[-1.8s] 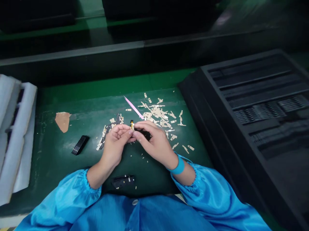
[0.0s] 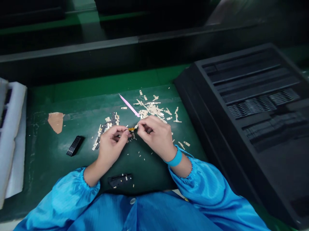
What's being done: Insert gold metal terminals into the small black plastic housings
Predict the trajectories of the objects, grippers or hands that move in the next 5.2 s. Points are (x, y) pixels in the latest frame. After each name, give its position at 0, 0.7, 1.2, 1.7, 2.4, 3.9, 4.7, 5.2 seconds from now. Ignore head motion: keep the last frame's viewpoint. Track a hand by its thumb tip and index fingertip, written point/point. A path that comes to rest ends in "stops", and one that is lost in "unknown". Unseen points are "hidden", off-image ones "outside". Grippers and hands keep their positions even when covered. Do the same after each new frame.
small black plastic housing: (75, 146) (75, 146) (76, 149) (75, 144) (129, 130) stops
left hand: (128, 131)/(128, 131) (127, 144)/(135, 141) (89, 150)/(84, 144) (79, 148)/(74, 146) (130, 136)/(131, 128) (131, 136)/(131, 133) stops
right hand: (142, 124)/(138, 129) (130, 132)/(137, 141) (131, 132)/(136, 138) (132, 131)/(136, 136) (133, 130)/(134, 132) (133, 133)/(135, 135) (131, 132)/(136, 134) (129, 132)/(136, 130)

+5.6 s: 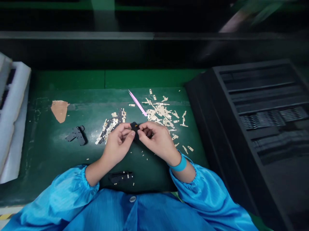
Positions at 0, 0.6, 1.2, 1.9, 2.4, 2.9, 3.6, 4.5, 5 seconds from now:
left hand: (135, 131)/(134, 127) (134, 132)/(136, 125) (134, 136)/(137, 127) (134, 131)/(135, 128) (133, 136)/(136, 128) (133, 136)/(139, 129) (132, 127)/(131, 123) (136, 131)/(130, 131) (131, 129)/(131, 127)
right hand: (139, 132)/(139, 134) (140, 130)/(137, 131) (139, 132)/(136, 134) (138, 134)/(133, 134) (138, 134)/(137, 135) (140, 133)/(138, 136) (138, 131)/(137, 130) (140, 131)/(134, 129) (137, 129)/(133, 127)

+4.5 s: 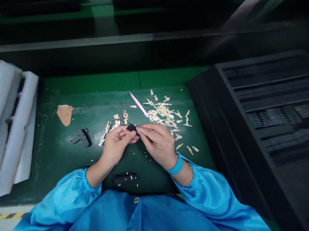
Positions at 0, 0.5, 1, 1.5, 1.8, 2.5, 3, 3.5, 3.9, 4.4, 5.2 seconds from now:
small black plastic housing: (133, 130) (136, 130) (135, 130) (135, 131) (135, 131) (137, 130) (140, 133) (135, 133) stops
left hand: (137, 132)/(132, 133) (133, 130)/(133, 129) (134, 131)/(131, 129) (132, 133)/(131, 120) (132, 134)/(133, 121) (133, 130)/(131, 124) (138, 139)/(139, 136) (136, 137)/(134, 143) (136, 137)/(137, 141) (137, 135)/(140, 135) (136, 136)/(138, 137)
right hand: (142, 132)/(136, 131) (139, 130)/(134, 129) (141, 131)/(134, 128) (139, 132)/(134, 128) (140, 134)/(133, 128) (138, 135)/(137, 136) (136, 132)/(133, 126) stops

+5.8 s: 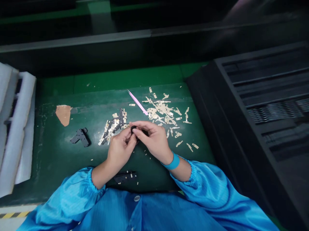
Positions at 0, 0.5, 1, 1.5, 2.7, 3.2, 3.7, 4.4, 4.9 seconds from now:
small black plastic housing: (134, 130) (135, 130) (135, 129) (135, 130) (136, 130) (136, 130) (137, 137) (121, 180) (125, 180)
left hand: (136, 133)/(138, 135) (134, 135)/(136, 138) (137, 133)/(138, 136) (136, 135)/(135, 141) (138, 134)/(141, 134) (139, 135)/(141, 131) (136, 132)/(135, 130) (107, 142)/(107, 142) (103, 139)/(101, 142)
right hand: (134, 130)/(131, 124) (136, 131)/(131, 125) (135, 130)/(131, 125) (135, 131)/(131, 126) (134, 130)/(134, 127) (134, 134)/(134, 127) (134, 139)/(134, 132) (128, 185)/(125, 185) (123, 152)/(126, 153)

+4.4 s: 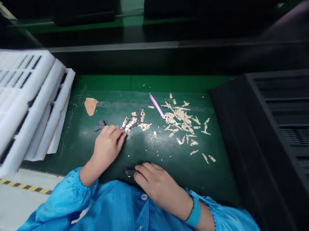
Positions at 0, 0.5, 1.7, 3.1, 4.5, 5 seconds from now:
gold and black terminal strip: (124, 132) (122, 129) (152, 124) (149, 125) (154, 124) (152, 126)
left hand: (124, 134)/(123, 134) (120, 131)/(118, 133) (154, 120)/(152, 121) (147, 129)/(151, 131) (155, 132)/(151, 122) (153, 125)/(150, 126)
right hand: (137, 178)/(134, 177) (140, 144)/(141, 146) (157, 121)/(155, 124) (154, 128)/(150, 127) (158, 127)/(152, 128) (157, 126)/(153, 128)

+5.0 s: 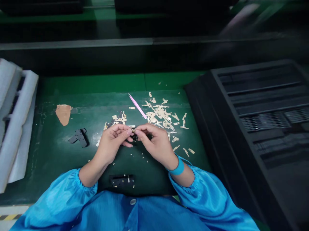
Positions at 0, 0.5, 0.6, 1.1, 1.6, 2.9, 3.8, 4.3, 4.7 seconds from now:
small black plastic housing: (76, 137) (76, 137) (76, 137) (76, 137) (76, 137) (76, 137) (77, 139) (65, 133) (133, 128)
gold and black terminal strip: (133, 132) (134, 132) (132, 130) (134, 131) (135, 132) (138, 133) (140, 130) (141, 127) (142, 127)
left hand: (133, 130)/(131, 131) (135, 133)/(134, 133) (133, 132)/(132, 132) (131, 135)/(133, 135) (132, 135)/(133, 134) (132, 143)/(138, 139) (83, 140)/(76, 149) (69, 138)/(65, 143) (136, 136)/(134, 130)
right hand: (138, 131)/(135, 133) (139, 131)/(137, 134) (140, 131)/(136, 130) (138, 133)/(133, 132) (141, 131)/(136, 134) (138, 132)/(139, 140) (139, 132)/(142, 140) (140, 128)/(141, 132) (142, 129)/(143, 132)

